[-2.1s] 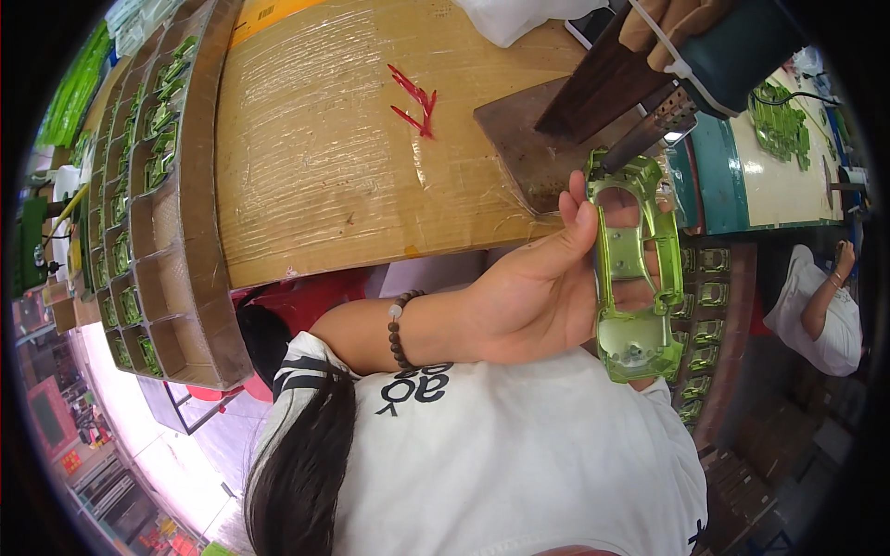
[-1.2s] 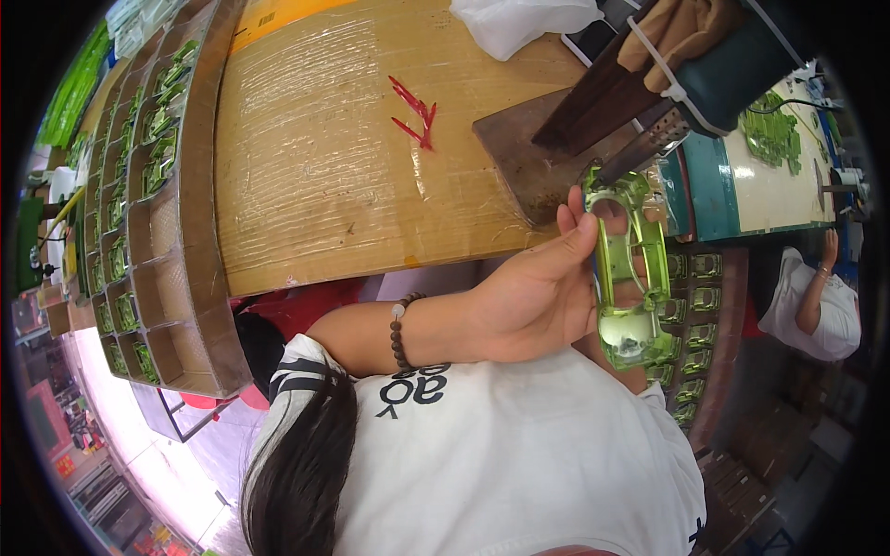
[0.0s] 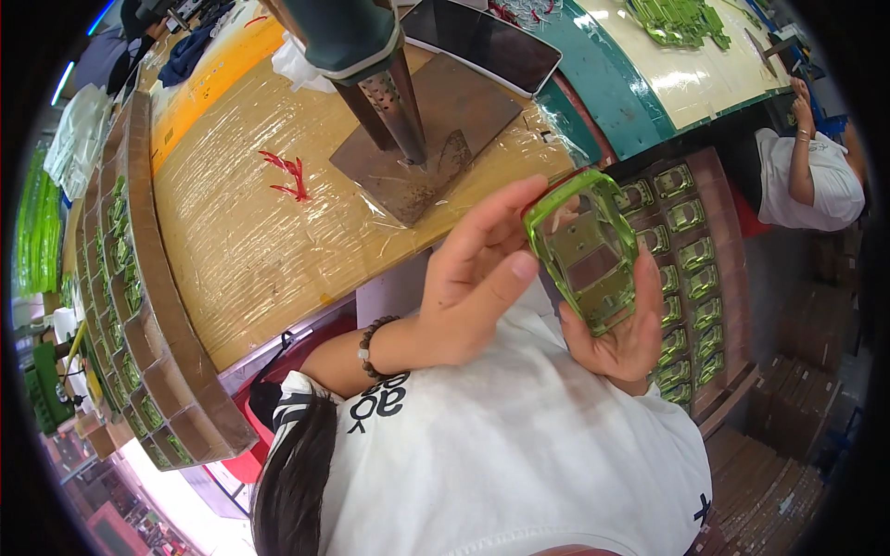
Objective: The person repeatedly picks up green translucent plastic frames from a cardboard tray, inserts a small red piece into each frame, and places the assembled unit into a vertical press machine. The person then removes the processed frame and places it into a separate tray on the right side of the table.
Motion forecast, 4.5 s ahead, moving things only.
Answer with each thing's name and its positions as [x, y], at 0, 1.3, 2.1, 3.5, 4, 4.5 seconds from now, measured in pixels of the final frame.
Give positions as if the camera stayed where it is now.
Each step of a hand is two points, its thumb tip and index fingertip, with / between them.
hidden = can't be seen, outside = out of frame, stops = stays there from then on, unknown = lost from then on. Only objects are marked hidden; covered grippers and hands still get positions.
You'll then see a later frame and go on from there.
green toy car shell: [584, 253] [508, 224] [503, 206] [635, 17] hidden hidden
green toy car shell: [132, 292] [132, 292] [132, 292] [132, 292] [132, 292] [145, 269]
left hand: [533, 269]/[544, 180] [454, 193]/[489, 167] [434, 188]/[491, 143] [375, 335]/[416, 267] [218, 424]/[191, 393] [145, 308]/[138, 290]
right hand: [562, 303]/[655, 299] [513, 261]/[550, 178] [517, 248]/[589, 140] [627, 30]/[639, 5] [707, 87]/[711, 76] [330, 243]/[307, 221]

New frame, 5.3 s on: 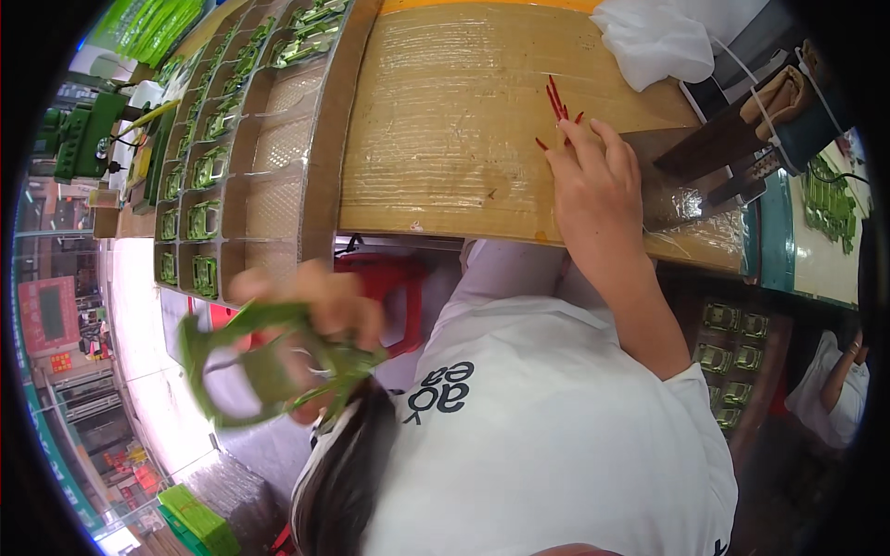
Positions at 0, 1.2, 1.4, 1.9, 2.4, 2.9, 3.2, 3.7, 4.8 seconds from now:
green toy car shell: [275, 361] [491, 252] [526, 271] [542, 274] [557, 275] [567, 283] [564, 284] [558, 281] [562, 302]
small red plastic strip: [559, 133] [558, 211] [565, 230] [578, 248] [590, 266] [612, 282] [614, 284] [588, 271] [647, 301]
left hand: [304, 429]/[269, 282] [477, 267]/[506, 206] [519, 304]/[539, 230] [534, 316]/[542, 228] [550, 321]/[556, 219] [552, 328]/[567, 221] [553, 320]/[567, 224] [548, 328]/[555, 224] [530, 349]/[579, 249]
right hand: [563, 178]/[561, 157] [576, 216]/[568, 199] [577, 229]/[573, 210] [601, 256]/[586, 230] [617, 264]/[603, 238] [590, 316]/[615, 271] [580, 320]/[614, 273] [557, 325]/[588, 243] [620, 349]/[676, 264]

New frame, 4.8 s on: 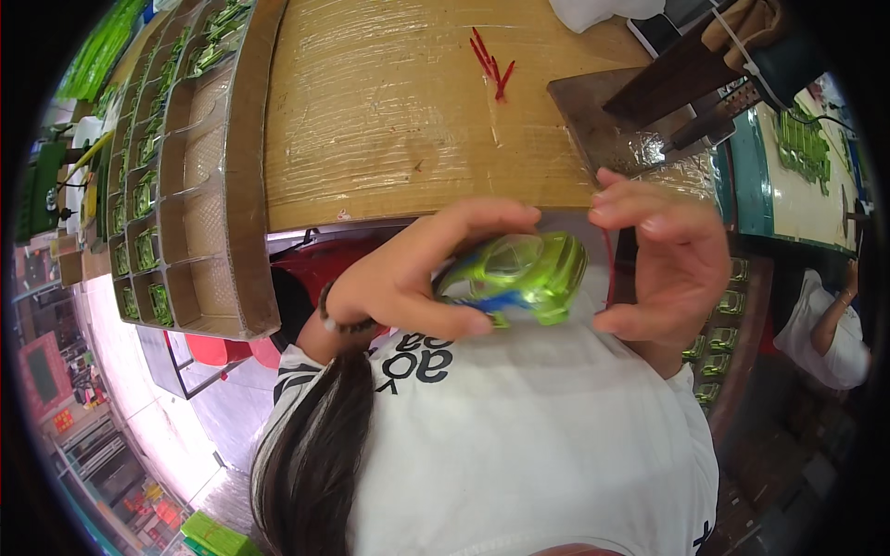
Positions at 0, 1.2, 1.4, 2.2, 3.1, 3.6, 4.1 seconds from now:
green toy car shell: [512, 277] [486, 299] [483, 289] [507, 224] [650, 230] [677, 212] [694, 228]
small red plastic strip: [610, 271] [558, 306] [554, 295] hidden hidden hidden hidden
left hand: [483, 334]/[526, 213] [437, 254]/[567, 280] [444, 234]/[553, 255] [455, 224]/[564, 209] [601, 196]/[664, 240] [574, 170]/[589, 118] [588, 226]/[616, 144]
right hand: [585, 325]/[642, 221] [567, 349]/[554, 274] [538, 332]/[548, 257] [541, 246]/[580, 192] [678, 184]/[631, 158] [671, 165]/[652, 140] [670, 164]/[629, 140]

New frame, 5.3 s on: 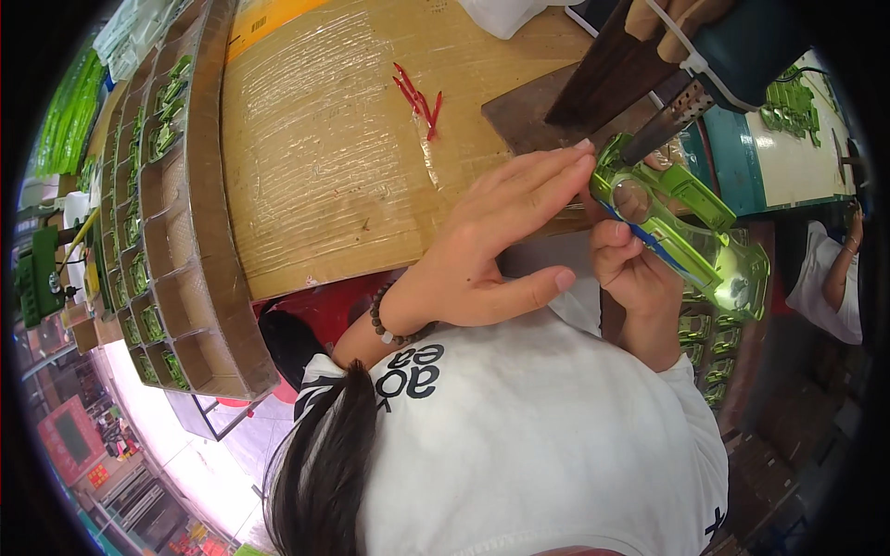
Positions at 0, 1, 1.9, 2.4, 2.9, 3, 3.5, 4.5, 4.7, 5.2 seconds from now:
green toy car shell: [677, 229] [673, 243] [670, 252] [750, 104] hidden hidden hidden hidden hidden hidden
green toy car shell: [167, 138] [167, 138] [167, 138] [167, 138] [167, 138] [167, 138] [170, 123] [336, 185] [348, 197] [342, 210]
small red plastic strip: hidden hidden hidden hidden hidden hidden hidden [429, 145] [441, 146] [451, 200]
small red plastic strip: [435, 114] [435, 114] [435, 114] [435, 114] [435, 114] [435, 114] [435, 114] [434, 125] [429, 136] [428, 134]
left hand: [558, 276]/[589, 165] [579, 268]/[589, 148] [561, 235]/[556, 137] [529, 214]/[538, 148] [241, 347]/[219, 307] [189, 300]/[175, 269] [169, 139]/[153, 113] [292, 211]/[351, 129] [300, 222]/[360, 141] [346, 271]/[349, 163]
right hand: [649, 171]/[604, 151] [673, 160]/[633, 149] [691, 199]/[654, 170] [769, 84]/[760, 87] [805, 126]/[809, 120] [813, 217]/[814, 206] [449, 175]/[446, 138] [464, 158]/[445, 141] [463, 158]/[444, 135] [450, 219]/[447, 195]

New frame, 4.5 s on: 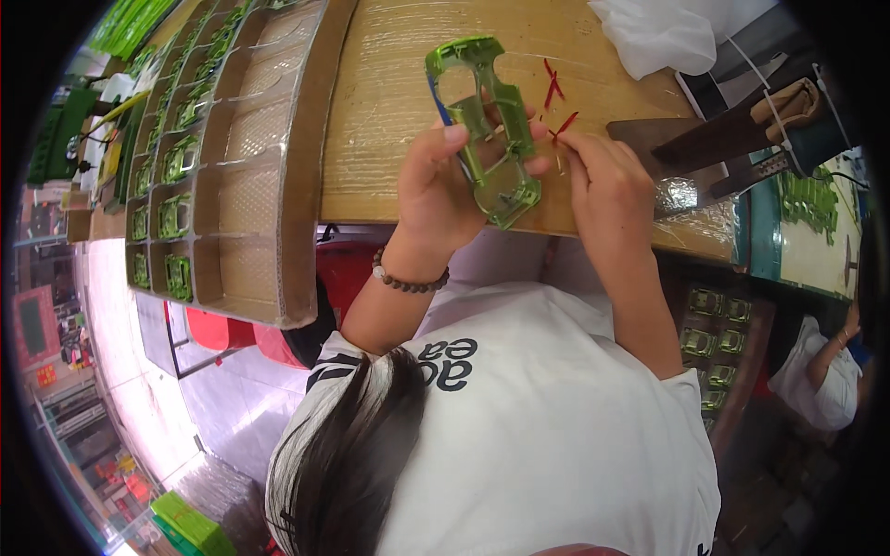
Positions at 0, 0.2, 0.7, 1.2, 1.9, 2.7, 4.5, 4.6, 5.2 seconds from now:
green toy car shell: [484, 132] [490, 148] [485, 156] [520, 193] [570, 229] [587, 272] [606, 274] [606, 273] [636, 274]
small red plastic strip: [556, 138] [575, 141] [588, 183] [632, 229] [629, 237] hidden hidden hidden hidden
left hand: [452, 131]/[506, 94] [451, 146]/[513, 107] [493, 205]/[499, 120] [536, 254]/[523, 149] [555, 279]/[567, 184] [567, 295]/[588, 213] [597, 197]/[642, 212] [599, 196]/[649, 218] [624, 195]/[672, 230]
right hand: [581, 160]/[572, 140] [590, 158]/[582, 134] [582, 199]/[587, 179] [609, 257]/[647, 197] [620, 257]/[645, 190] [614, 312]/[638, 276] [687, 318]/[679, 209] [683, 326]/[683, 212] [635, 390]/[695, 224]

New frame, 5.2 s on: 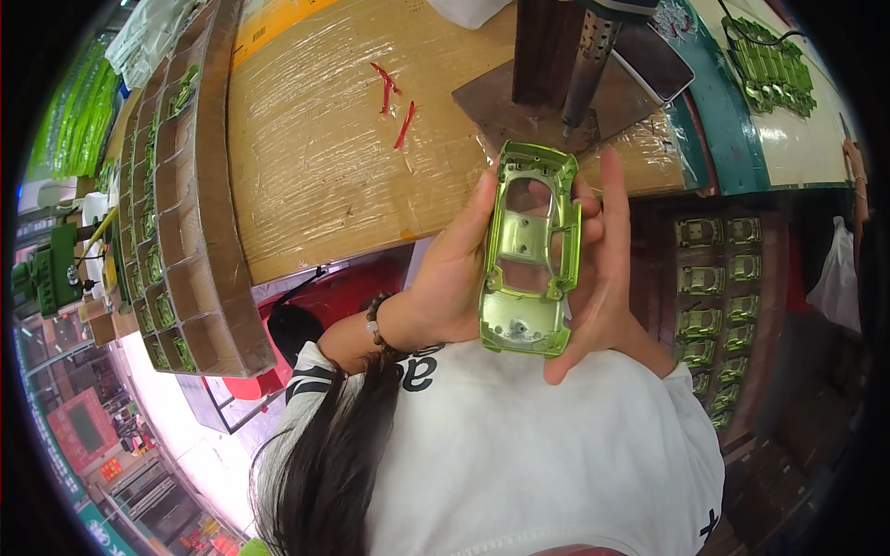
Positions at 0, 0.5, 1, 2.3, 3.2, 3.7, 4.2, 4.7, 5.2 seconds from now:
green toy car shell: [530, 249] [588, 231] [613, 219] [636, 209] [645, 211] [643, 216] [619, 207] [735, 91] [734, 58]
left hand: [480, 166]/[570, 178] [521, 168]/[537, 149] [537, 180]/[518, 140] [586, 201]/[562, 126] [596, 204]/[577, 124] [595, 204]/[584, 124] [584, 210]/[560, 142] [581, 317]/[612, 242] [372, 335]/[389, 263]
right hand: [550, 387]/[605, 158] [683, 341]/[603, 127] [731, 301]/[584, 120] [740, 287]/[614, 101] [735, 331]/[640, 110] [738, 350]/[653, 108] [666, 288]/[660, 197] [728, 115]/[759, 101] [730, 75]/[758, 82]

